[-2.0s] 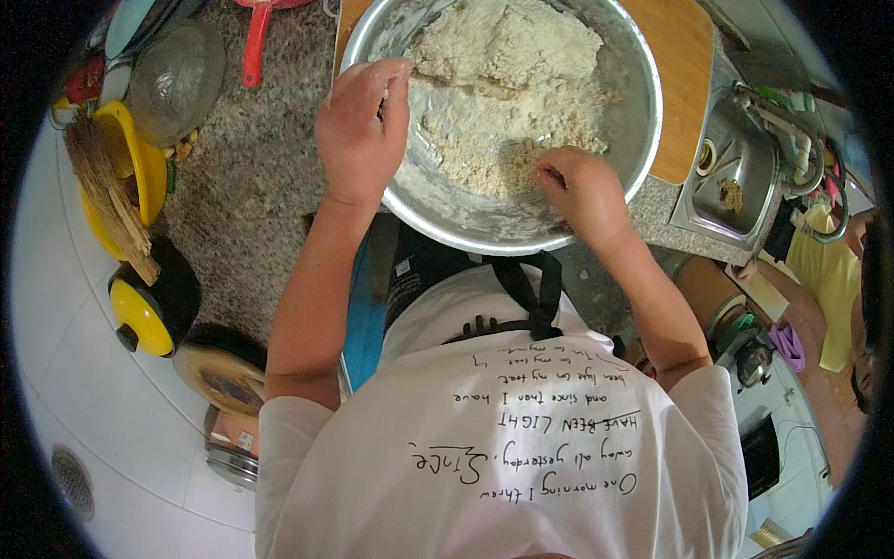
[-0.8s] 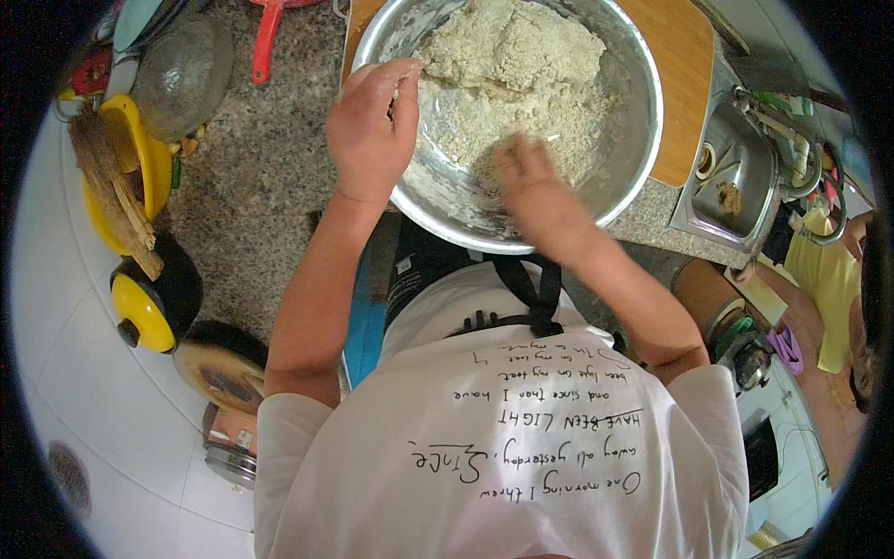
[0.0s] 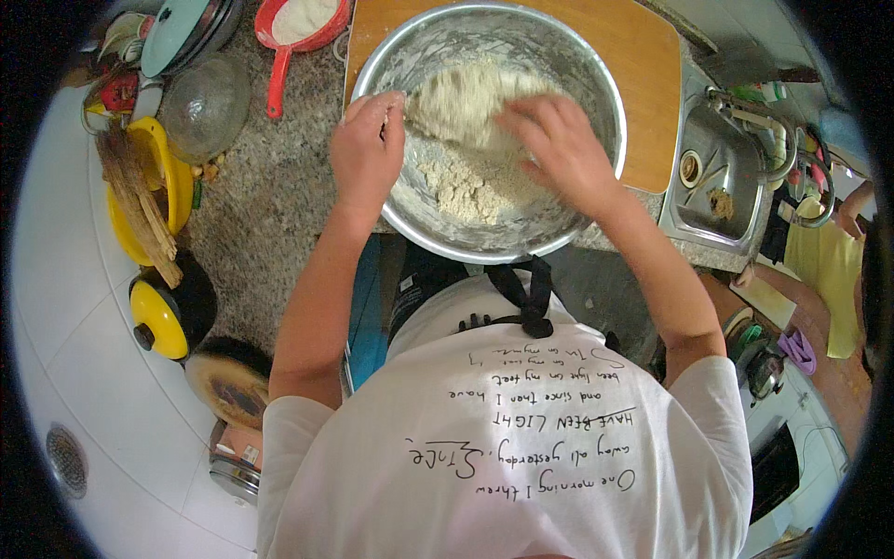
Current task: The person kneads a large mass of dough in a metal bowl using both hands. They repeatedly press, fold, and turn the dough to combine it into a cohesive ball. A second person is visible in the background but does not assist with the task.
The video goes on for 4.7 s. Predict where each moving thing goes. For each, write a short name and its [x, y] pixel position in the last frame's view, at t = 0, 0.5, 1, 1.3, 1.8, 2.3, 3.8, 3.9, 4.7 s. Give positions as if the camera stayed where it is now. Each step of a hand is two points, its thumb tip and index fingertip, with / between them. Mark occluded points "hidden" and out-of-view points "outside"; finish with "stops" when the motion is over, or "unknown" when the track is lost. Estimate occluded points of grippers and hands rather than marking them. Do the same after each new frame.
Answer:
large metal bowl: [487, 133] [487, 133] [487, 133] [444, 89] [453, 131] [380, 302] [268, 256] stops
mass of dough: [478, 108] [475, 175] [473, 98] [367, 146] [379, 318] [385, 497] [198, 387] [199, 385] [194, 351]
left hand: [397, 105]/[399, 97] [464, 222]/[459, 127] [444, 127]/[446, 51] [393, 141]/[387, 95] [372, 268]/[365, 239] [355, 456]/[344, 454] [216, 370]/[201, 362] [218, 369]/[201, 361] [237, 339]/[202, 317]
right hand: [529, 154]/[509, 123] [487, 208]/[495, 140] [492, 85]/[492, 44] [522, 120]/[508, 70] [557, 161]/[557, 146] [469, 345]/[467, 317] [236, 362]/[209, 345] [237, 360]/[209, 341] [226, 314]/[211, 307]

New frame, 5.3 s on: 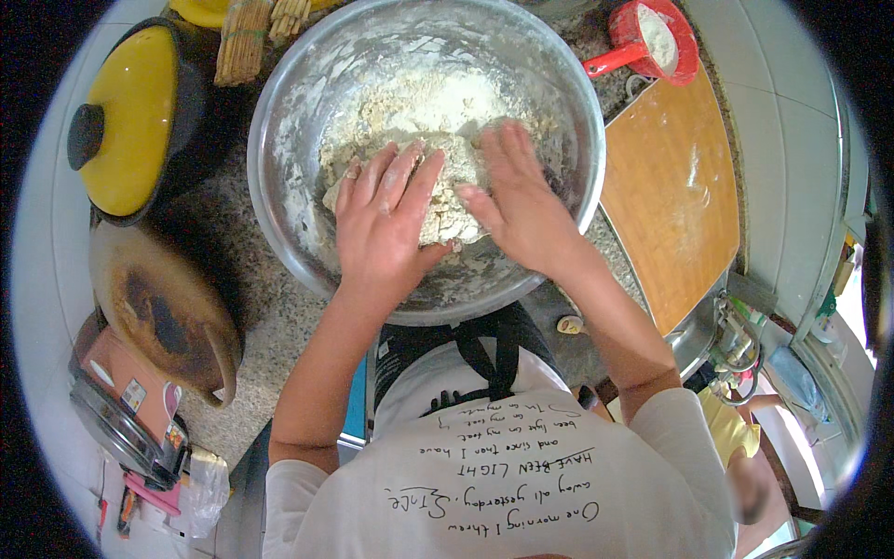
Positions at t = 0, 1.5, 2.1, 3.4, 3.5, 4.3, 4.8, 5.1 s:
mass of dough: [423, 189] [436, 191] [434, 192] [447, 187] [447, 187] [447, 187] [434, 194] [442, 191]
left hand: [436, 242]/[437, 156] [425, 246]/[423, 167] [420, 248]/[416, 171] [432, 208]/[436, 159] [442, 210]/[449, 172] [496, 329]/[501, 296] [467, 330]/[485, 261] [451, 309]/[460, 231]
right hand: [474, 195]/[489, 138] [492, 135]/[487, 123] [473, 131]/[476, 129] [474, 160]/[471, 152] [475, 175]/[471, 167] [698, 373]/[700, 367] [579, 351]/[613, 323] [514, 308]/[499, 242]

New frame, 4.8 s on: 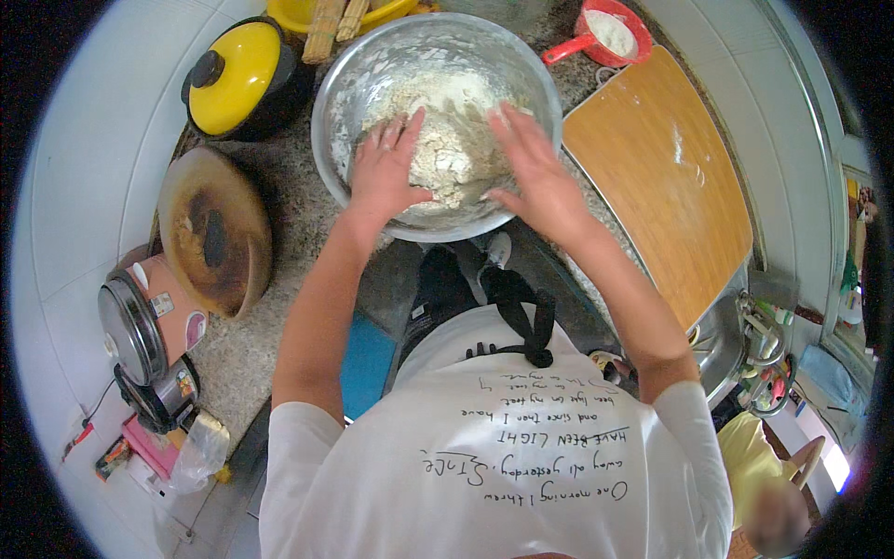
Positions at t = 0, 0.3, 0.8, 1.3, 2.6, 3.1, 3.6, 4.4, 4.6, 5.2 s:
mass of dough: [439, 158] [444, 154] [446, 156] [464, 145] [464, 145] [464, 145] [464, 145] [446, 145] [453, 127] [442, 136]
left hand: [426, 190]/[421, 111] [412, 168]/[412, 105] [435, 167]/[437, 94] [462, 104]/[464, 77] [594, 99]/[593, 84] [600, 123]/[599, 105] [541, 131]/[545, 113] [421, 182]/[405, 115] [432, 156]/[403, 120] [466, 172]/[413, 99]
right hand: [509, 187]/[502, 121] [457, 166]/[428, 99] [499, 154]/[471, 91] [668, 32]/[668, 24] [723, 209]/[734, 193] [725, 213]/[734, 193] [700, 181]/[710, 162] [493, 169]/[478, 105] [486, 149]/[494, 99] [461, 112]/[460, 104]

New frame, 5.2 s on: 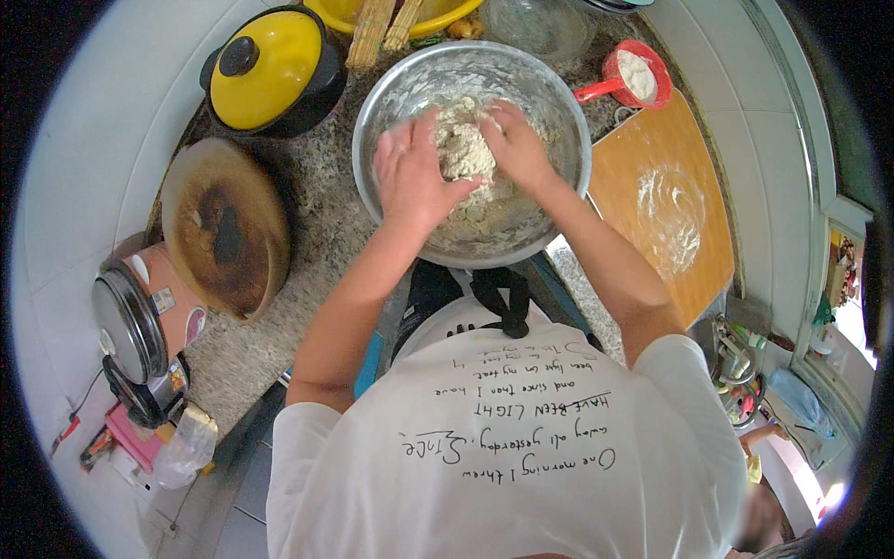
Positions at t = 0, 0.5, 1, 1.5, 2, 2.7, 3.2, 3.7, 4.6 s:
mass of dough: [460, 147] [452, 124] [438, 157] [440, 138] [438, 155] [449, 114] [459, 119] stops
left hand: [477, 183]/[435, 109] [459, 163]/[428, 93] [448, 198]/[405, 108] [435, 148]/[423, 88] [443, 183]/[422, 113] [424, 126]/[415, 82] [400, 152]/[394, 148] [383, 176]/[379, 170] [382, 174]/[380, 169]
right hand: [479, 126]/[479, 118] [459, 108]/[458, 86] [437, 149]/[443, 103] [439, 139]/[448, 96] [458, 168]/[455, 116] [482, 114]/[482, 76] [472, 212]/[452, 204] [405, 216]/[397, 203] [485, 183]/[482, 168]

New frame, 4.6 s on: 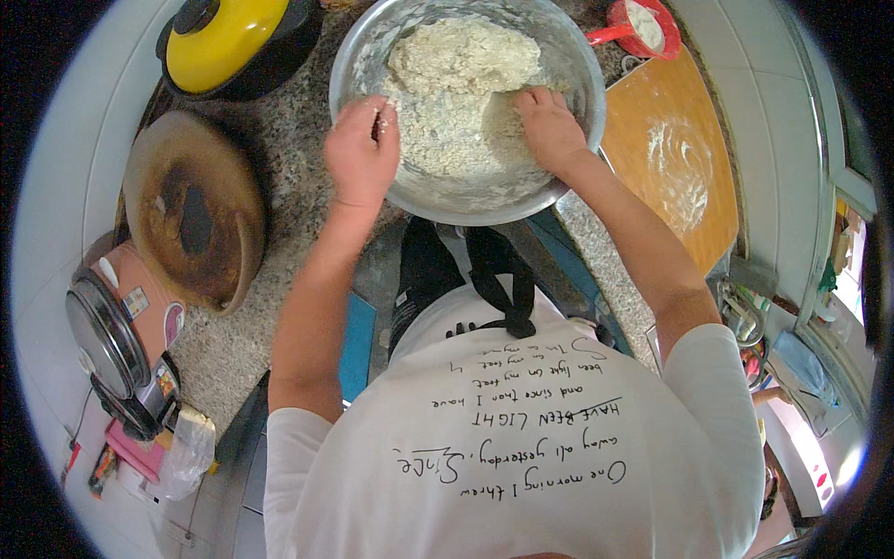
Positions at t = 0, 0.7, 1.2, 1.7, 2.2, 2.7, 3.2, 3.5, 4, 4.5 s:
left hand: [393, 109]/[389, 103] [404, 100]/[399, 93] [400, 102]/[394, 94] [382, 104]/[377, 97] [379, 109]/[372, 101] [379, 110]/[373, 102] [379, 114]/[373, 106] [381, 118]/[375, 110] [377, 113]/[370, 106] [376, 112]/[370, 104]
right hand: [514, 128]/[509, 110] [533, 157]/[513, 120] [445, 175]/[427, 161] [458, 142]/[433, 122] [466, 154]/[429, 140] [472, 140]/[439, 118] [456, 150]/[425, 130] [451, 151]/[419, 132] [463, 146]/[456, 137] [483, 173]/[458, 163]

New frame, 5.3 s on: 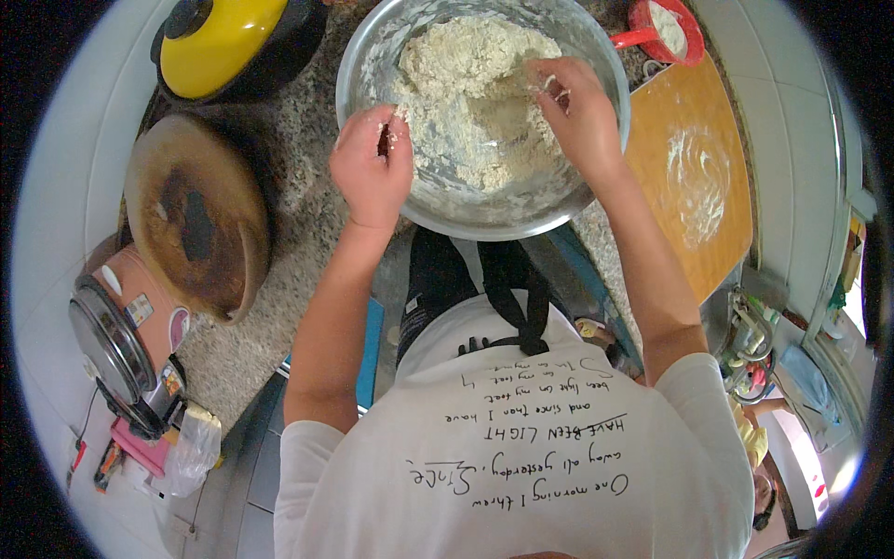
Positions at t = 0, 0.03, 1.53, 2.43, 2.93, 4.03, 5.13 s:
right hand: [539, 93]/[535, 69] [536, 88]/[532, 63] [441, 142]/[437, 139] [544, 143]/[543, 127] [478, 142]/[477, 136] [490, 193]/[489, 184] [519, 128]/[517, 124]

